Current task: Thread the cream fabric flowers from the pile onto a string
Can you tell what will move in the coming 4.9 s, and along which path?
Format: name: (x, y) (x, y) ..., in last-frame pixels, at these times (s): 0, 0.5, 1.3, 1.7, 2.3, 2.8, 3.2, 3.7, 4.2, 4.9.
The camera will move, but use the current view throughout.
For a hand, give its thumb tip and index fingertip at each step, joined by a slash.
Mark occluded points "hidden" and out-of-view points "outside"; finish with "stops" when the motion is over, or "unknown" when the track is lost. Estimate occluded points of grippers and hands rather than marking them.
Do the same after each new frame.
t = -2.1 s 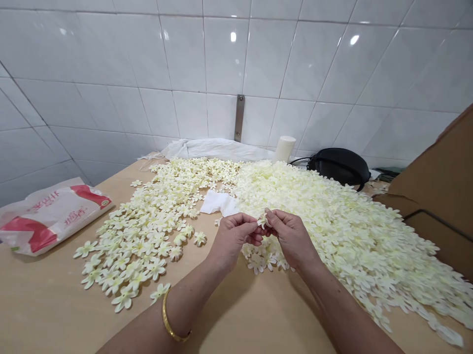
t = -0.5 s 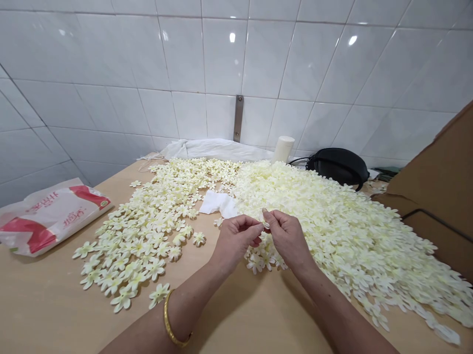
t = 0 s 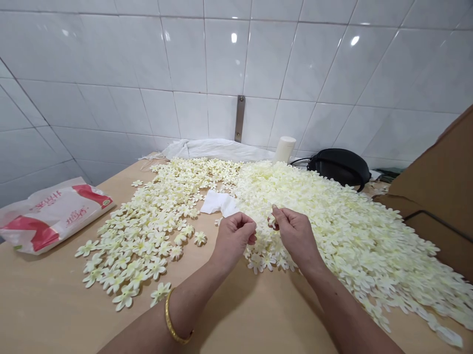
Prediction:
cream fabric flower: (271, 219) (271, 218) (258, 220) (260, 222) (260, 223) (255, 221) (256, 219) (265, 216) hidden hidden
cream fabric flower: (200, 238) (200, 238) (200, 238) (200, 238) (200, 238) (200, 238) (200, 238) (200, 238) (200, 238) (222, 229)
left hand: (257, 227)/(255, 231) (255, 224)/(252, 216) (257, 220)/(256, 226) (260, 224)/(260, 228) (261, 224)/(261, 230) (258, 224)/(257, 229) (255, 222)/(253, 227) (264, 220)/(263, 222) (264, 231)/(272, 233) (203, 239)/(205, 239)
right hand: (271, 205)/(277, 229) (272, 204)/(274, 224) (267, 211)/(266, 215) (262, 217)/(259, 228) (261, 218)/(260, 231) (259, 220)/(257, 219) (277, 211)/(270, 211) (271, 213)/(273, 223) (277, 207)/(270, 221) (273, 215)/(270, 224)

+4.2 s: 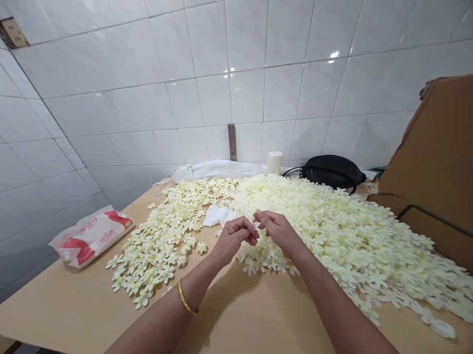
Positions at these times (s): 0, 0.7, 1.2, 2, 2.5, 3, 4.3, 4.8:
cream fabric flower: (202, 248) (218, 238) (230, 229) (233, 234) (232, 237) (230, 233) (235, 235) (236, 236)
left hand: (249, 234)/(254, 235) (203, 248)/(205, 248) (228, 220)/(230, 234) (230, 224)/(224, 242) (232, 222)/(225, 237) (227, 221)/(218, 235) (231, 226)/(232, 236) (232, 227)/(231, 237)
right hand: (258, 214)/(255, 226) (258, 221)/(257, 229) (241, 227)/(235, 221) (232, 235)/(236, 243) (235, 230)/(242, 244) (236, 231)/(235, 234) (240, 232)/(238, 240) (240, 232)/(239, 240)

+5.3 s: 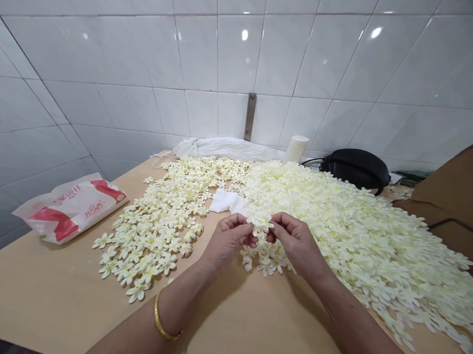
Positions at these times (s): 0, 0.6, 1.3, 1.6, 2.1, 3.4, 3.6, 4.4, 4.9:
cream fabric flower: (262, 225) (253, 230) (262, 228) (260, 231) (265, 232) (260, 233) (257, 227) (260, 232) (261, 233)
left hand: (257, 227)/(248, 229) (258, 234)/(259, 227) (255, 223)/(258, 230) (258, 228)/(257, 239) (261, 230)/(262, 239) (265, 225)/(262, 238) (259, 226)/(257, 232) (273, 233)/(265, 237) (264, 230)/(257, 234)
right hand: (268, 223)/(269, 231) (258, 228)/(258, 237) (266, 220)/(268, 239) (261, 227)/(257, 233) (266, 222)/(276, 238) (267, 232)/(256, 234) (265, 231)/(253, 225) (267, 221)/(275, 236) (272, 220)/(271, 223)

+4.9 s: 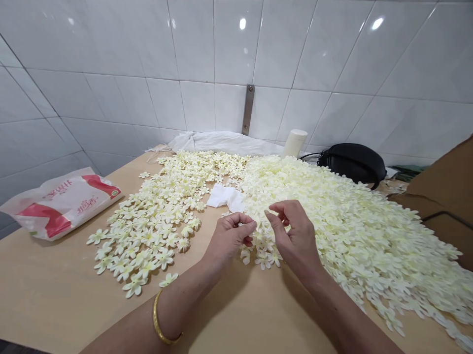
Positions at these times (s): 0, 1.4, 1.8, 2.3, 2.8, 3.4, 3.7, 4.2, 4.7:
left hand: (262, 224)/(255, 229) (255, 219)/(253, 225) (259, 223)/(256, 227) (257, 224)/(254, 231) (252, 219)/(250, 228) (258, 226)/(258, 232) (259, 227)/(258, 233) stops
right hand: (270, 214)/(269, 217) (263, 225)/(257, 230) (264, 224)/(258, 235) (261, 227)/(253, 236) (265, 222)/(258, 228) (262, 226)/(252, 231) (258, 229)/(248, 232) (261, 228)/(255, 240) (261, 228)/(257, 241)

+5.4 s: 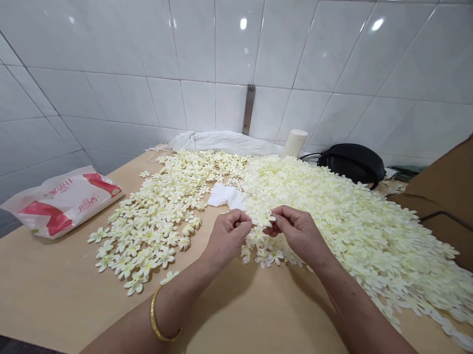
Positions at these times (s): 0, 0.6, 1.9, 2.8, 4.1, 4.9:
cream fabric flower: (266, 218) (263, 220) (273, 214) (309, 200) hidden hidden
cream fabric flower: hidden (230, 284) (230, 284) (230, 284) (230, 284) (237, 263)
left hand: (254, 225)/(253, 230) (242, 226)/(231, 236) (271, 221)/(267, 223) (289, 195)/(279, 197) (245, 264)/(242, 262) (236, 270)/(236, 282)
right hand: (269, 214)/(269, 222) (264, 218)/(263, 226) (276, 206)/(294, 226) (312, 187)/(312, 206) (274, 213)/(271, 218) (263, 224)/(259, 231)

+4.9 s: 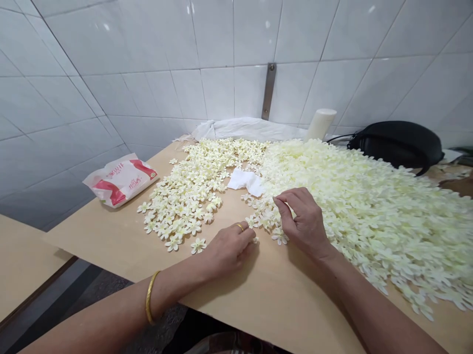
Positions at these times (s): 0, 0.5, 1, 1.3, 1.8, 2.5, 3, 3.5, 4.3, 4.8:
cream fabric flower: (254, 237) (273, 197) (267, 201) (274, 197) (278, 200) (274, 203) (271, 193) (271, 198) (258, 197) (268, 193)
left hand: (254, 242)/(253, 252) (277, 190)/(268, 196) (269, 191)/(260, 198) (273, 188)/(268, 202) (279, 195)/(269, 207) (276, 202)/(269, 211) (269, 187)/(273, 204) (274, 197)/(268, 202) (261, 180)/(260, 199) (266, 188)/(259, 198)
right hand: (279, 202)/(276, 209) (274, 187)/(279, 203) (267, 192)/(267, 202) (273, 190)/(280, 204) (279, 191)/(285, 204) (278, 199)/(281, 213) (280, 200)/(267, 195) (274, 195)/(270, 196) (258, 188)/(264, 196) (273, 187)/(270, 189)

